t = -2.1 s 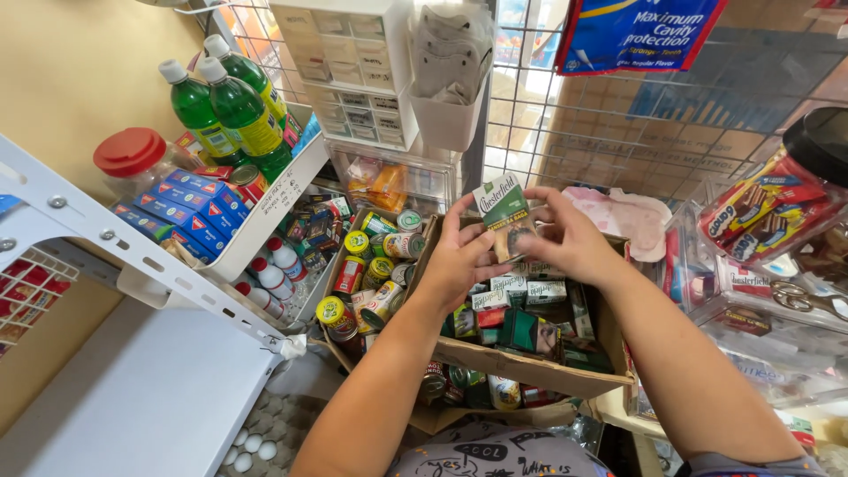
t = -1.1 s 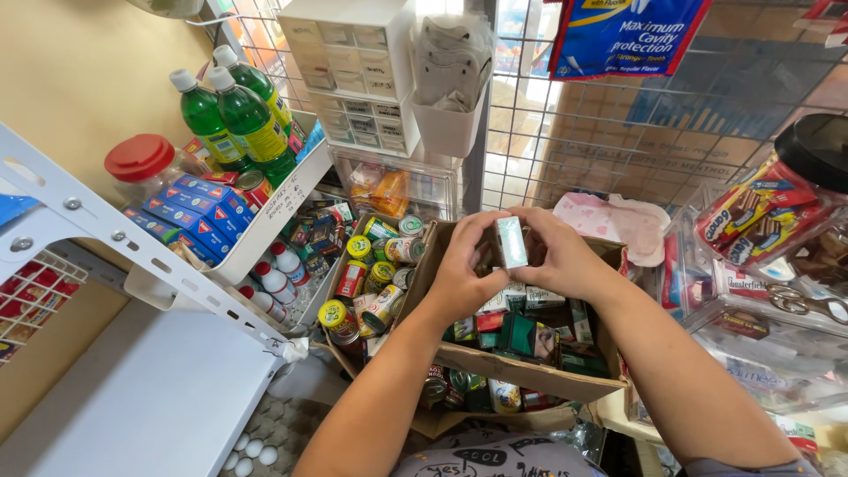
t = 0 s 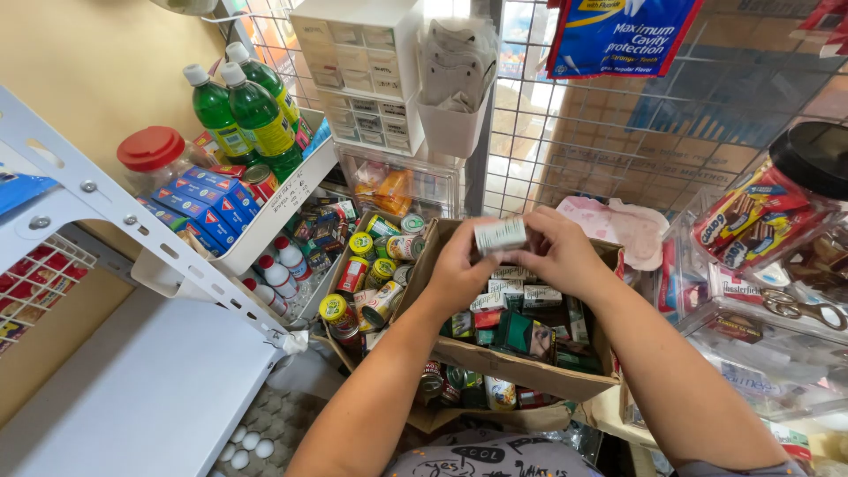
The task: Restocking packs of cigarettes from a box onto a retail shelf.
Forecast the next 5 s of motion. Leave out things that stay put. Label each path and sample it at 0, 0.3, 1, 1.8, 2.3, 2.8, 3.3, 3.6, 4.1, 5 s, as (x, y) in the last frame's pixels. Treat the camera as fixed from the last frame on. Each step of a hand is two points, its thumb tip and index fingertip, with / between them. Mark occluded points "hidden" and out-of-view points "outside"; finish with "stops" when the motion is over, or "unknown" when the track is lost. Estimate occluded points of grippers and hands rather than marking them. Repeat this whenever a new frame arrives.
green and white Chesterfield cigarette pack: (502, 238) (502, 232) (503, 228) (491, 239) (478, 240) (319, 275) outside outside outside outside
left hand: (501, 253)/(502, 225) (484, 231)/(471, 205) (482, 227)/(472, 205) (459, 210)/(491, 218) (447, 215)/(475, 219) (296, 251)/(319, 236) outside outside outside outside
right hand: (510, 258)/(510, 231) (512, 230)/(514, 207) (513, 227)/(513, 205) (502, 260)/(498, 228) (511, 265)/(488, 232) (364, 322)/(325, 305) outside outside outside outside

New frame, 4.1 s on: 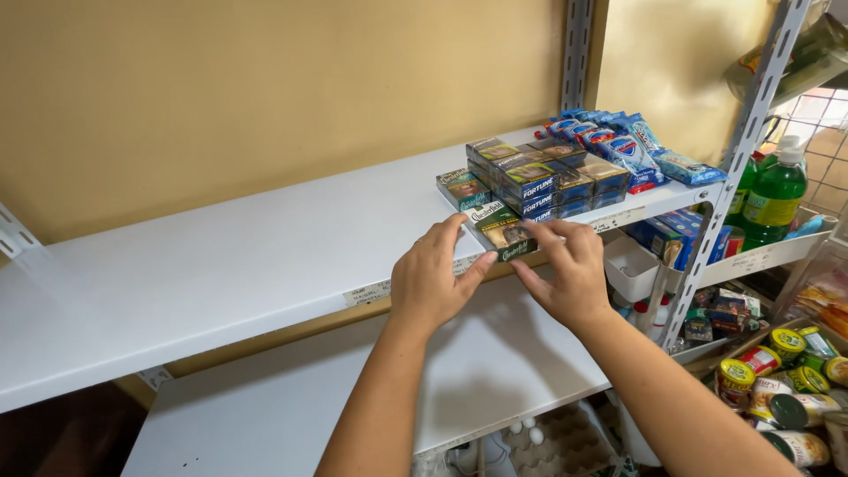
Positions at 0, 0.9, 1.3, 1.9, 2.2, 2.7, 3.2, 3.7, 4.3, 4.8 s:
green and white Chesterfield cigarette pack: (501, 229) (490, 216) (488, 216) (488, 216) (488, 216) (489, 215) (488, 213) (488, 213) (487, 216) (485, 226)
left hand: (493, 253)/(464, 217) (494, 247)/(466, 237) (491, 246)/(468, 238) (489, 244)/(467, 234) (489, 244)/(467, 234) (488, 243)/(466, 235) (486, 240)/(466, 236) (484, 240)/(465, 235) (481, 242)/(465, 236) (462, 239)/(454, 226)
right hand: (518, 263)/(526, 229) (518, 271)/(527, 237) (518, 272)/(519, 236) (519, 273)/(517, 237) (518, 274)/(516, 238) (519, 273)/(515, 238) (519, 274)/(515, 239) (520, 275)/(514, 241) (521, 277)/(512, 240) (522, 280)/(520, 239)

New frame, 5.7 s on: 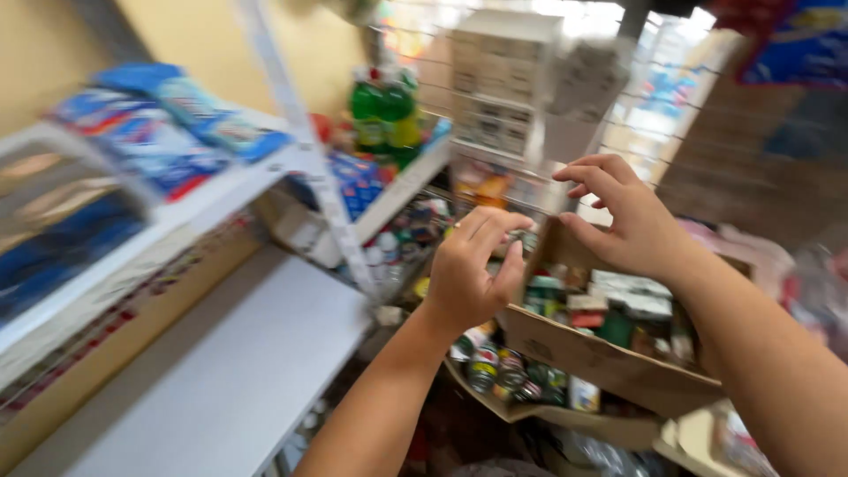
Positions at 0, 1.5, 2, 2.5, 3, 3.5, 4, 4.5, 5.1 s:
green and white Chesterfield cigarette pack: hidden (646, 261) (595, 246) (549, 273) (447, 360) (393, 415) (336, 453) (324, 458) (279, 468)
left hand: (513, 245)/(524, 221) (625, 310)/(626, 268) (580, 261)/(589, 224) (533, 264)/(522, 232) (418, 345)/(417, 322) (355, 412)/(359, 375) (306, 455)/(318, 400) (285, 420)/(347, 409) (225, 440)/(298, 404)
right hand: (568, 220)/(558, 175) (639, 270)/(634, 233) (607, 290)/(603, 219) (562, 311)/(566, 237) (487, 376)/(465, 344) (416, 465)/(410, 412) outside/(373, 454) outside outside

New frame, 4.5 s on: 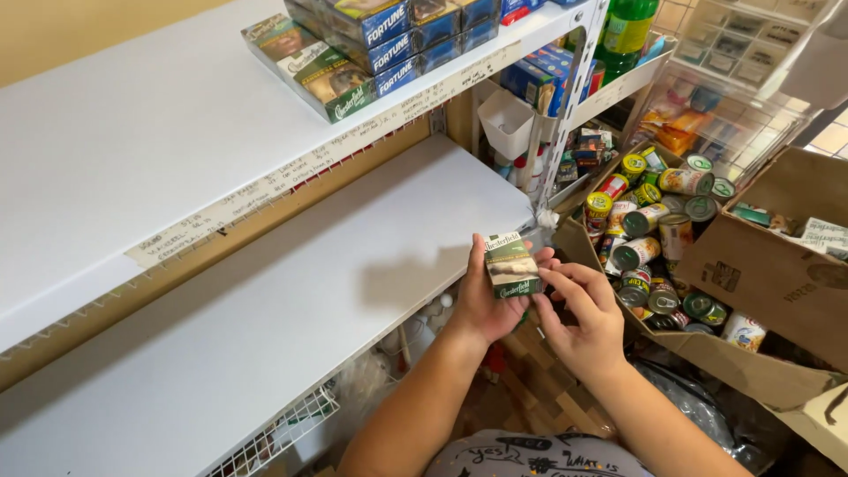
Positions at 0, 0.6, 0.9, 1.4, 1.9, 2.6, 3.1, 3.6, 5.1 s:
green and white Chesterfield cigarette pack: (510, 264) (492, 248) (449, 225) (235, 103) (188, 64) (233, 32) (243, 36) stops
left hand: (471, 239)/(526, 242) (449, 222)/(501, 217) (402, 197)/(450, 183) (254, 100)/(231, 62) (276, 105)/(253, 73) (271, 56)/(252, 45) (284, 60)/(233, 14) (260, 68)/(227, 22) (240, 21)/(222, 24)
right hand: (538, 296)/(545, 272) (521, 290)/(523, 272) (494, 263)/(484, 248) (355, 137)/(316, 105) (313, 103)/(271, 71) (357, 151)/(353, 130) (355, 159)/(349, 115) (358, 162)/(350, 121) (361, 163)/(349, 123)

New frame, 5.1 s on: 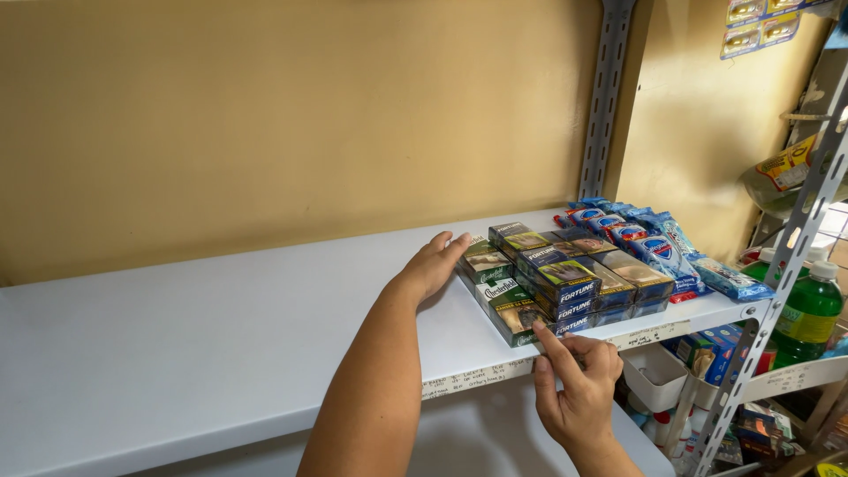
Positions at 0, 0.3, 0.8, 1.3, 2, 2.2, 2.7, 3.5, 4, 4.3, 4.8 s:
green and white Chesterfield cigarette pack: (482, 257) (484, 258) (487, 278) stops
left hand: (470, 239)/(448, 233) (470, 234)/(458, 237) (455, 226)/(432, 212) (637, 315)/(673, 284) outside outside outside outside outside outside outside
right hand: (540, 359)/(540, 327) (542, 359)/(542, 328) (540, 358)/(553, 323) (679, 369)/(688, 318) outside outside outside outside outside outside outside

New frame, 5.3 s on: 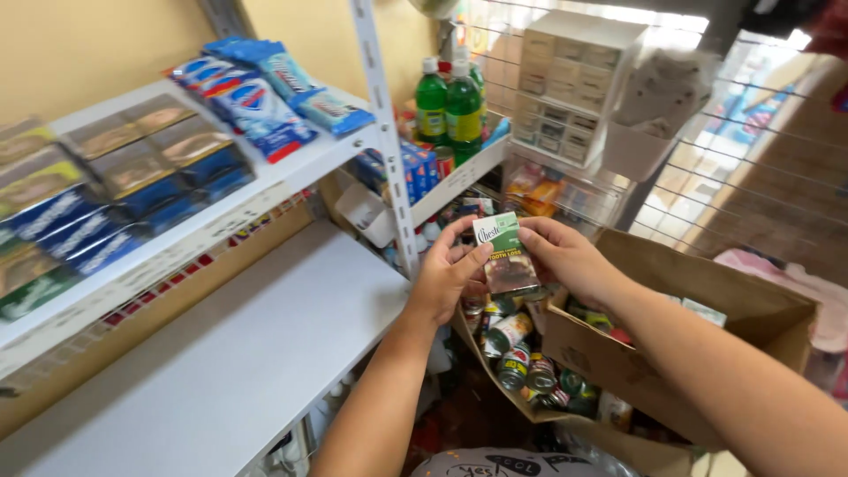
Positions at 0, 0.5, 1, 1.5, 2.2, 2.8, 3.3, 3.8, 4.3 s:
green and white Chesterfield cigarette pack: (506, 253) (439, 273) (356, 302) (286, 390) (230, 429) (165, 411) (26, 305) outside (45, 271)
left hand: (486, 248)/(477, 221) (411, 257)/(417, 252) (333, 313)/(320, 286) (256, 365)/(304, 362) (174, 409)/(237, 381) outside outside (26, 364)/outside (38, 353)/outside
right hand: (524, 233)/(508, 230) (463, 252)/(439, 244) (371, 337)/(379, 305) (289, 419)/(273, 396) (263, 453)/(234, 443) (243, 432)/(221, 407) (140, 316)/(89, 299) (173, 305)/(173, 276) (169, 329)/(138, 289)

